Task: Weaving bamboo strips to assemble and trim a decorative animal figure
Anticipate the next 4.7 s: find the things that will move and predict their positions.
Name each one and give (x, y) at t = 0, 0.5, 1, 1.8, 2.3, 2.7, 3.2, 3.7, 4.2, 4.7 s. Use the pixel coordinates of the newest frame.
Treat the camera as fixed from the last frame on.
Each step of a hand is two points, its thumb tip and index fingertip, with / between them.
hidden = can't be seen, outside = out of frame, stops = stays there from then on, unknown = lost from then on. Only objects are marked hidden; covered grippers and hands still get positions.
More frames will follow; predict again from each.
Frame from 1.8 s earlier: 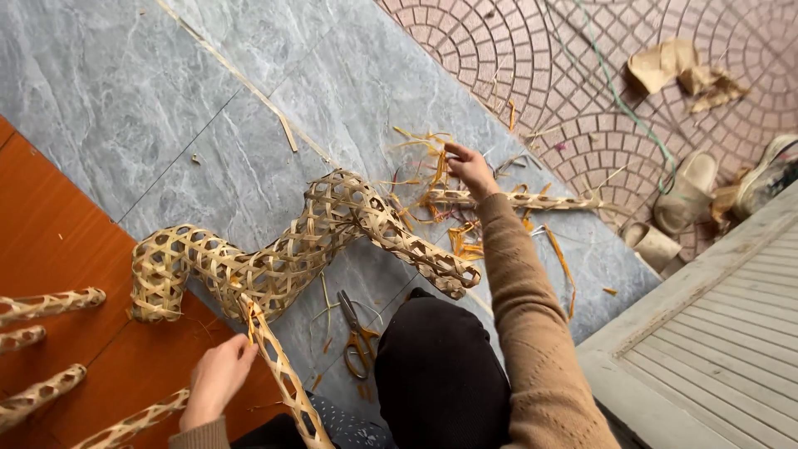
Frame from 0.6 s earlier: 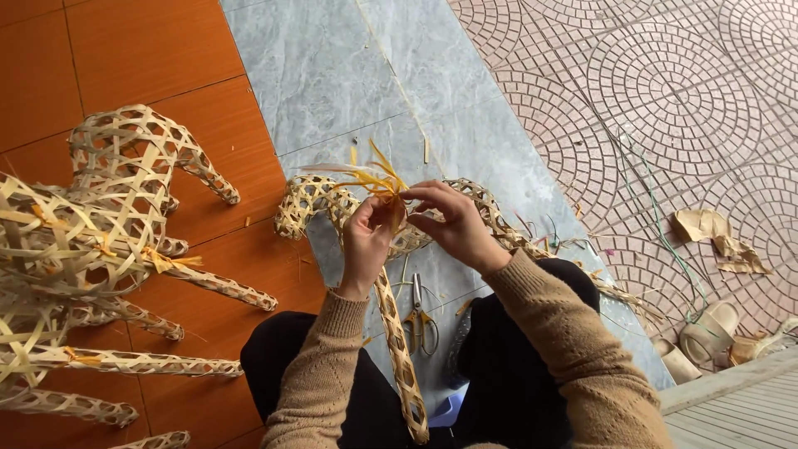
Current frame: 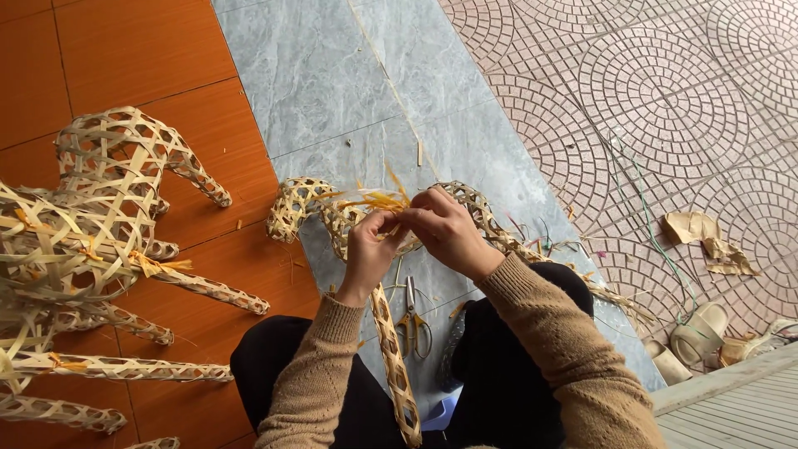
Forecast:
woven bamboo animal figure: (399, 239) (399, 239) (399, 239) (399, 239) (399, 239) (399, 239) (399, 239) (399, 239) (382, 234) (387, 136)
bundle of yellow strips: (389, 203) (419, 207) (428, 309) (421, 318) stops
single thin yellow strip: hidden (478, 168) (599, 174) (420, 196) (399, 205) (386, 215) (394, 222) (378, 216) (401, 219) (394, 190)
left hand: (414, 222)/(408, 222) (413, 238)/(412, 236) (418, 324)/(414, 322) (391, 216)/(397, 219) (374, 215)/(377, 201) (385, 219)/(392, 209) (388, 224)/(394, 216) (366, 204)/(363, 196) (350, 222)/(345, 224) (343, 152)/(330, 153)
right hand: (409, 215)/(397, 215) (499, 147)/(499, 151) (647, 140)/(647, 140) (460, 176)/(461, 175) (422, 217)/(420, 195) (384, 230)/(384, 226) (385, 237)/(381, 221) (384, 222)/(385, 229) (407, 225)/(409, 228) (400, 208)/(403, 190)

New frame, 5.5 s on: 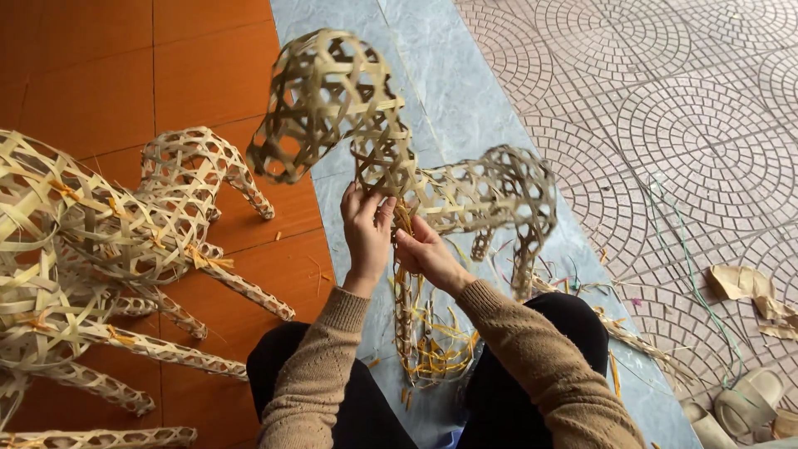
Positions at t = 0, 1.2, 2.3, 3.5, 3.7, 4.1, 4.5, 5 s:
woven bamboo animal figure: (405, 181) (420, 177) (414, 182) (393, 186) (398, 188) (387, 185) (372, 182) (368, 176)
single thin yellow strip: (404, 218) (421, 206) (421, 203) (399, 229) (401, 232) (396, 230) (431, 362) (439, 362)
left hand: (395, 199)/(387, 196) (421, 217)/(413, 215) (416, 222)/(402, 207) (389, 216)/(387, 217) (392, 217)/(393, 208) (385, 200)/(387, 198) (367, 199)/(366, 204) (367, 197)/(363, 205)
right hand: (399, 231)/(405, 227) (414, 215)/(417, 211) (415, 208)/(412, 224) (396, 251)/(397, 212) (394, 252)/(394, 214) (394, 248)/(390, 210) outside outside

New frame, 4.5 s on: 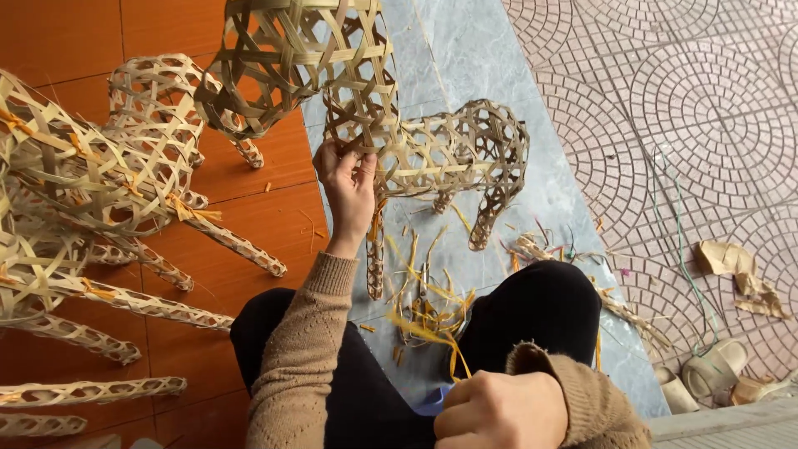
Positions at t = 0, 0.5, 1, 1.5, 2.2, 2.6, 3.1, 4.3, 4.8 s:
woven bamboo animal figure: (380, 131) (376, 124) (374, 133) (374, 130) (374, 125) (374, 128) (371, 134) (366, 137) (347, 134)
single thin yellow strip: (443, 339) (458, 344) (446, 335) (406, 181) (383, 167) (378, 167) (372, 176) (380, 186) (373, 189)
left hand: (371, 151)/(369, 157) (371, 148)/(365, 157) (371, 152)/(365, 157) (374, 156)/(373, 158) (375, 162)/(370, 161) (364, 167)/(369, 165) (356, 172)/(350, 166) (353, 180)/(348, 179) (327, 178)/(303, 166)
right hand: outside/(468, 444) outside/(463, 439) outside (423, 187)/(426, 187) (385, 169)/(374, 177) (384, 167)/(376, 176) (376, 171)/(373, 184) (390, 181)/(386, 188) (392, 192)/(391, 203)

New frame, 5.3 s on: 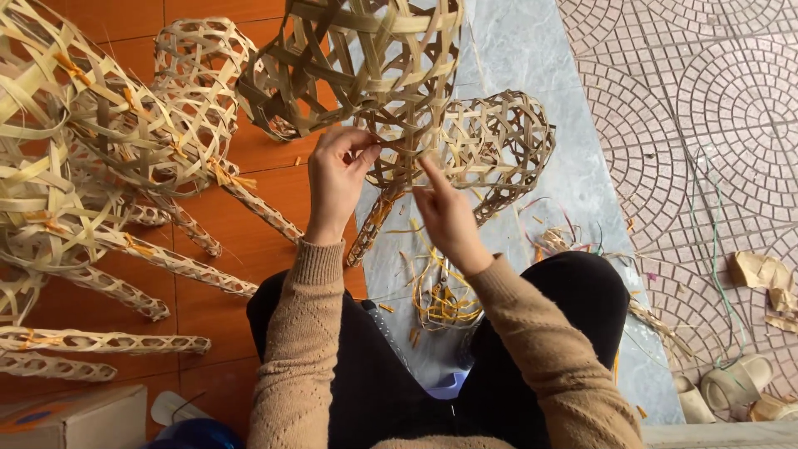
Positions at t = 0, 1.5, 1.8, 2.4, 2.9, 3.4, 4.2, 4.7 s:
woven bamboo animal figure: (411, 118) (397, 127) (382, 106) (388, 105) (383, 108) (385, 117) (395, 110) (391, 112)
single thin yellow strip: hidden hidden hidden (451, 374) (405, 363) (408, 289) (411, 198) (395, 185)
left hand: (382, 144)/(376, 142) (378, 137)/(379, 145) (373, 135)/(374, 141) (376, 135)/(378, 140) (375, 139)/(372, 146) (376, 136)/(375, 146) (392, 147)/(392, 155) (385, 144)/(385, 156)
right hand: (416, 193)/(421, 163) (424, 169)/(411, 159) (467, 236)/(451, 254) (503, 403)/(474, 401) (555, 330)/(556, 312) (553, 422)/(527, 411) (413, 187)/(414, 194) (401, 178)/(400, 183)

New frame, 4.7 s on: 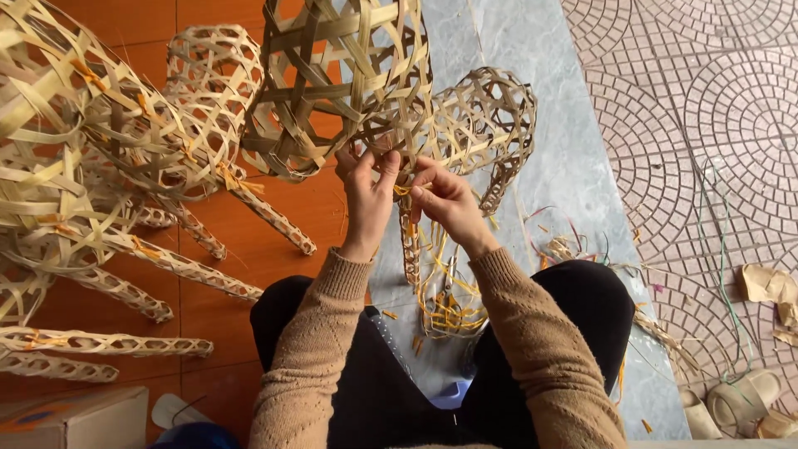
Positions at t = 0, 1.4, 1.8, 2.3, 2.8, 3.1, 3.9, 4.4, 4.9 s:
woven bamboo animal figure: (401, 118) (416, 123) (428, 119) (435, 120) (434, 121) (444, 120) (440, 124) (437, 123) (430, 126)
single thin yellow strip: (404, 191) (420, 173) (425, 167) (433, 171) (431, 174) (440, 168) (439, 166) (422, 173) (416, 176)
left hand: (395, 150)/(395, 162) (406, 159)/(411, 173) (416, 163)/(422, 165) (413, 161)/(419, 160) (423, 164)/(424, 171) (425, 164)/(430, 164) (427, 165)/(430, 163) (414, 165)/(427, 148) (401, 170)/(394, 150)
right hand: (410, 184)/(409, 189) (431, 177)/(431, 182) (433, 184)/(424, 175) (437, 183)/(436, 182) (445, 181)/(434, 175) (441, 175)/(457, 151) (437, 169)/(434, 171) (423, 177)/(424, 190) (429, 176)/(430, 196)

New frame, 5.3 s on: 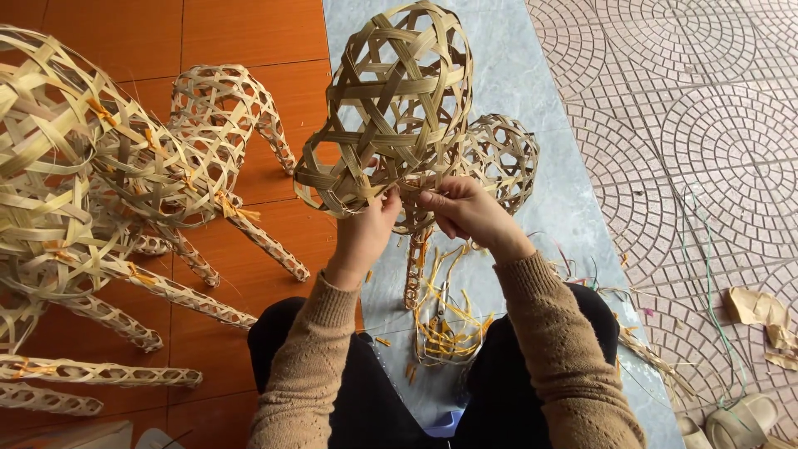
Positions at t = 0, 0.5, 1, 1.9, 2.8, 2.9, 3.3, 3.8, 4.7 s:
single thin yellow strip: (409, 195) (402, 204) (394, 195) (409, 205) (435, 206) (433, 206) (430, 206) (436, 205) (443, 202)
left hand: (396, 186)/(385, 166) (390, 208)/(396, 209) (380, 191)/(394, 203) (365, 196)/(366, 178) (388, 185)/(390, 198) (383, 182)/(387, 194) (386, 186)/(380, 183) (383, 186)/(377, 180) (341, 199)/(337, 168)
right hand: (421, 193)/(419, 206) (426, 188)/(419, 198) (433, 201)/(426, 195) (435, 204)/(431, 168) (444, 215)/(434, 177) (443, 216)/(433, 175) (446, 216)/(439, 176) (447, 211)/(451, 210) (456, 210)/(460, 208)

